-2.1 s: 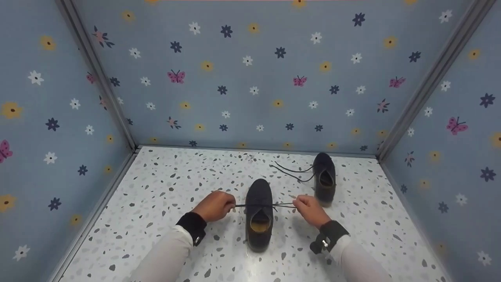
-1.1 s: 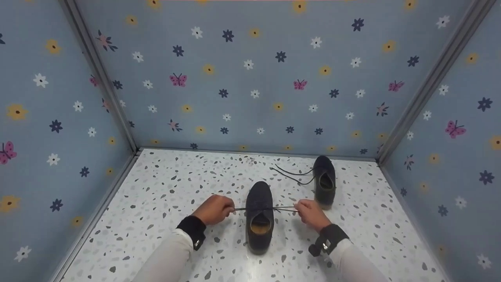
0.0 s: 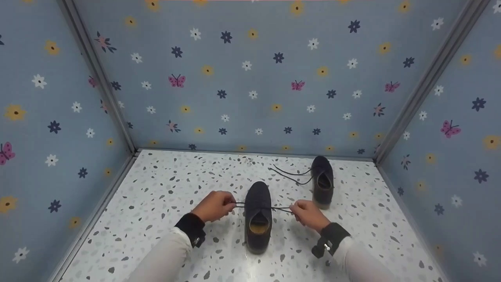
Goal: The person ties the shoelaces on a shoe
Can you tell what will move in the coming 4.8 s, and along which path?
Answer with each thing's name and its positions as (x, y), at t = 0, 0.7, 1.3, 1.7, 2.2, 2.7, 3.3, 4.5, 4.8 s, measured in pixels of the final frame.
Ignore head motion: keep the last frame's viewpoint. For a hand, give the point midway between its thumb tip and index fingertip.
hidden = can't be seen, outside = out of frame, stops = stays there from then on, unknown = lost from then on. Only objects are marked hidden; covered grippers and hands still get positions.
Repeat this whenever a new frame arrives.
dark navy lace-up shoe: (258, 217) (258, 217) (258, 217) (258, 217) (259, 217) (253, 213) (225, 187) (200, 184) (200, 184)
dark navy lace-up shoe: (323, 181) (323, 181) (322, 178) (322, 180) (322, 181) (323, 181) (322, 181) (306, 190) (295, 195)
left hand: (230, 202) (232, 201) (242, 213) (247, 219) (243, 220) (236, 214) (209, 190) (185, 184) (184, 182)
right hand: (287, 207) (288, 198) (305, 187) (310, 185) (315, 190) (314, 190) (314, 191) (298, 198) (288, 205)

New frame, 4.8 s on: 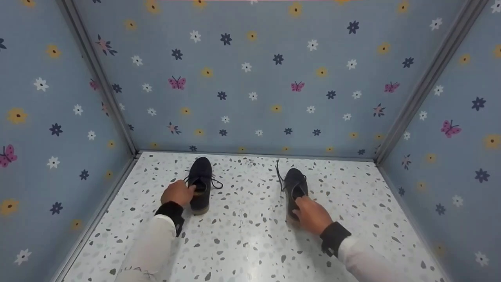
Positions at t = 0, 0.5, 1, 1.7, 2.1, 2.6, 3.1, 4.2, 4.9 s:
dark navy lace-up shoe: (296, 196) (279, 208) (270, 218) (269, 218) (268, 220) (268, 220) stops
left hand: (185, 184) (213, 182) (248, 211) (245, 204) (252, 206) (256, 213) (254, 214) (243, 197) (240, 187)
right hand: (289, 206) (274, 222) (265, 235) (260, 235) (271, 198) (269, 197) (276, 190) (291, 185) (291, 186)

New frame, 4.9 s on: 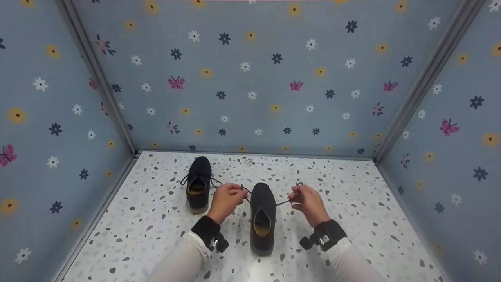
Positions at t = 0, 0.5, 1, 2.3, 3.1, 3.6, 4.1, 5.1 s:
left hand: (239, 186) (240, 186) (244, 182) (257, 185) (259, 186) (262, 186) (263, 187) (265, 194)
right hand: (290, 185) (291, 184) (291, 182) (290, 180) (280, 174) (275, 171) (271, 167) (266, 165)

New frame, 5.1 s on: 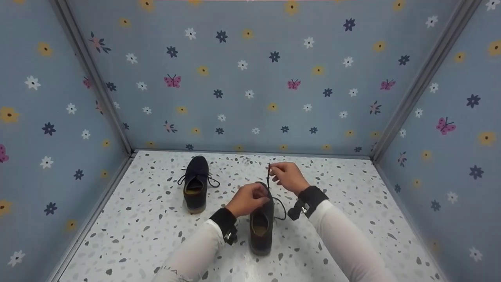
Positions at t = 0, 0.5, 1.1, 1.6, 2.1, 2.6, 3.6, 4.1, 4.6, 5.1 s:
right hand: (264, 164) (275, 170) (275, 199) (277, 206) (283, 205) (286, 202) (279, 199) (278, 200) (271, 208) (271, 207)

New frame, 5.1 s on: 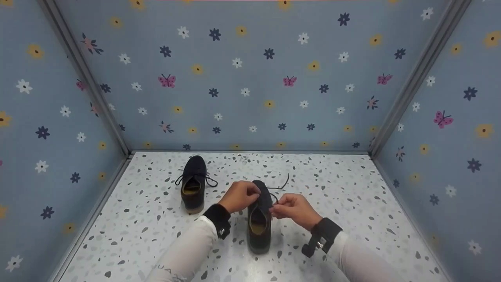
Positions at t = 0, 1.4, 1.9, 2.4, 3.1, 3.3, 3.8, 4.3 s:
left hand: (254, 191) (250, 195) (250, 197) (249, 200) stops
right hand: (269, 205) (261, 207) (273, 197) (275, 187) (263, 190) (260, 192) (256, 197) (256, 200)

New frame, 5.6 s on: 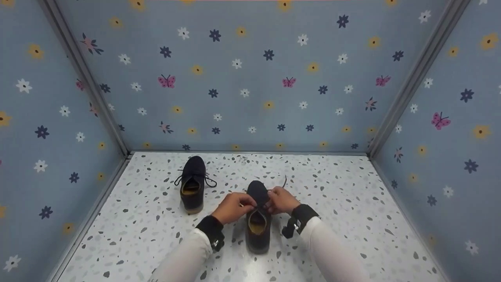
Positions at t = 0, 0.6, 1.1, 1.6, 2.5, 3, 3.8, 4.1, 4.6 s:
left hand: (249, 204) (250, 200) (249, 193) (246, 190) (248, 187) (244, 186) (244, 182) (242, 180) (239, 178)
right hand: (263, 191) (267, 191) (268, 187) (271, 181) (267, 181) (272, 175) (270, 175) stops

